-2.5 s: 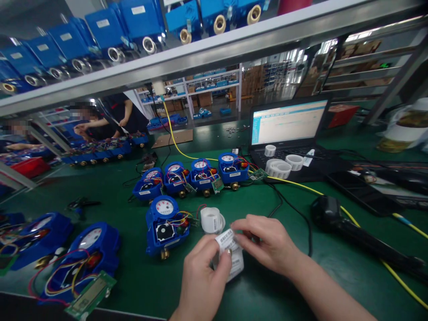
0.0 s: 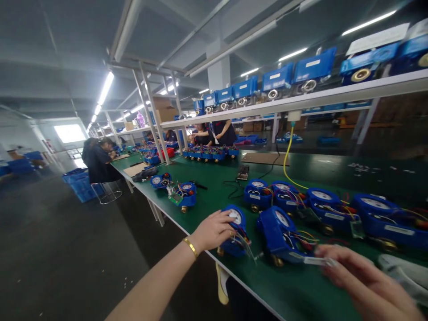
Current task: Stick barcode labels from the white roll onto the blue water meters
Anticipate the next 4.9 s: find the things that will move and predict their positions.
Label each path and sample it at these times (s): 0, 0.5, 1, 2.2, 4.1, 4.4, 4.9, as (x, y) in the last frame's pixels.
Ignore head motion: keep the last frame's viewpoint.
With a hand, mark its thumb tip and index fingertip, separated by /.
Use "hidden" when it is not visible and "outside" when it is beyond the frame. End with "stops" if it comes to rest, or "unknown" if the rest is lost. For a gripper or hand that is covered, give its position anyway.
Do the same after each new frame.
small barcode label: hidden (243, 239) (230, 226) (229, 223) hidden hidden hidden
blue water meter: (234, 230) (221, 223) (226, 218) (227, 217) (236, 186) stops
left hand: (234, 234)/(239, 235) (208, 214)/(212, 212) (215, 208)/(219, 210) (215, 207)/(219, 210) (224, 187)/(218, 181) (208, 199)/(208, 195) (181, 187)/(179, 190)

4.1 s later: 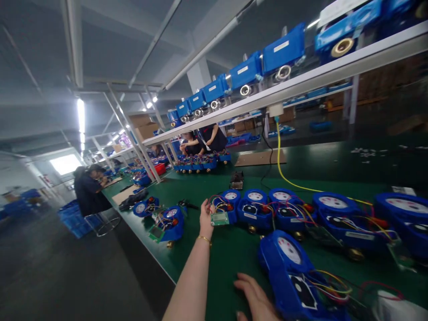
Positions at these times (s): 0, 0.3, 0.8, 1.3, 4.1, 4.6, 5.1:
blue water meter: (171, 223) (171, 223) (169, 223) (176, 237) (225, 286) (227, 282) (227, 282)
left hand: (212, 210)/(206, 202) (192, 234)/(192, 227) (161, 220)/(158, 225) (173, 241)/(171, 245) unknown
right hand: (247, 320)/(232, 287) (244, 320)/(232, 289) (246, 319)/(232, 287) (243, 312)/(235, 275) outside outside outside

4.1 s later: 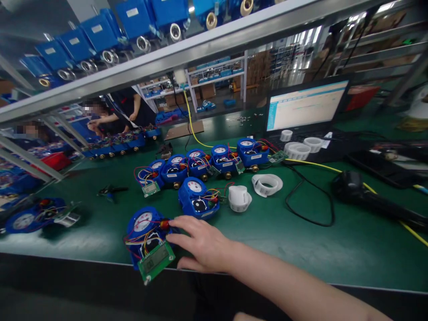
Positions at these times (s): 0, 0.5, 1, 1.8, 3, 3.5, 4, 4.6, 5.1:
white barcode label roll: (239, 198) (239, 198) (238, 196) (242, 198) (247, 192) (249, 200) (248, 199) (245, 198) (244, 196)
right hand: (176, 271)/(167, 240) (258, 191)/(242, 185) (258, 199)/(249, 199) (256, 192)/(257, 195) (255, 193)/(258, 196) (258, 186)/(260, 190) (258, 188)/(257, 183) (255, 190)/(259, 195) (253, 197)/(258, 199)

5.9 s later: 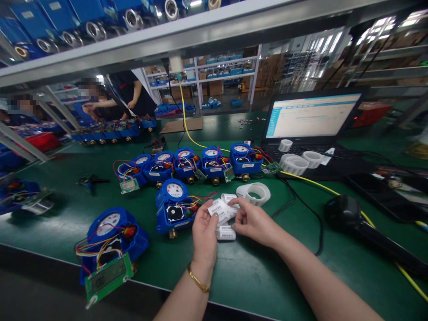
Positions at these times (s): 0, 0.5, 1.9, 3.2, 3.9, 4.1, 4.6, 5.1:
white barcode label roll: (223, 215) (226, 208) (226, 204) stops
left hand: (218, 214)/(211, 203) (223, 215)/(209, 199) (221, 213)/(219, 207) (223, 211)/(218, 200) (225, 213)/(220, 203) stops
right hand: (237, 227)/(229, 209) (236, 208)/(236, 211) (247, 204)/(248, 197) (245, 205)/(238, 201) (245, 203)/(239, 200) (244, 200)/(241, 198) (241, 204)/(239, 201) (238, 209)/(236, 201)

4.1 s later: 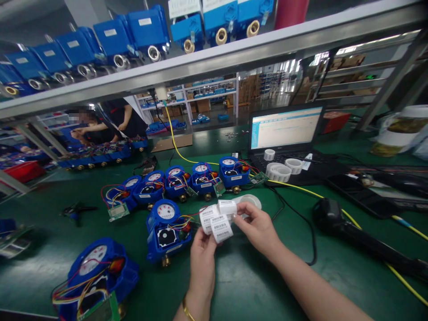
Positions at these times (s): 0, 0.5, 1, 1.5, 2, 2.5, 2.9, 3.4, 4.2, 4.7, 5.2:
right hand: (235, 216)/(233, 214) (233, 220)/(231, 216) (231, 226)/(228, 217) (235, 221)/(233, 216) (229, 225)/(230, 227) (227, 225)/(229, 227) (229, 223)/(230, 223) (237, 213)/(237, 211) (245, 208)/(240, 201) (247, 210)/(247, 197) (240, 215)/(230, 208)

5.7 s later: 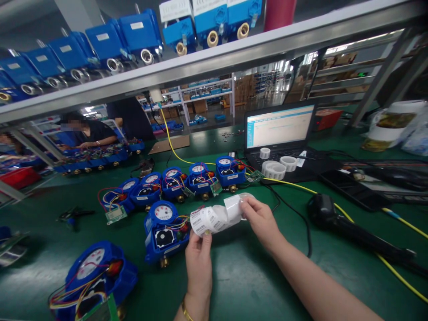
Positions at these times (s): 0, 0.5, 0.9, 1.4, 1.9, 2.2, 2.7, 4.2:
white barcode label roll: (215, 217) (214, 217) (213, 220) (215, 221) (215, 221) (222, 226) (228, 225) (229, 209)
left hand: (207, 230)/(203, 218) (207, 230)/(203, 217) (212, 232)/(210, 221) (214, 233)/(212, 222) (210, 230)/(207, 221) (210, 233)/(204, 230) (218, 226)/(217, 222) (226, 216)/(230, 215)
right hand: (239, 202)/(240, 213) (240, 208)/(238, 204) (228, 222)/(228, 214) (225, 227)/(224, 217) (232, 214)/(231, 210) (235, 211)/(234, 203) (245, 207)/(237, 207) (228, 212)/(228, 198)

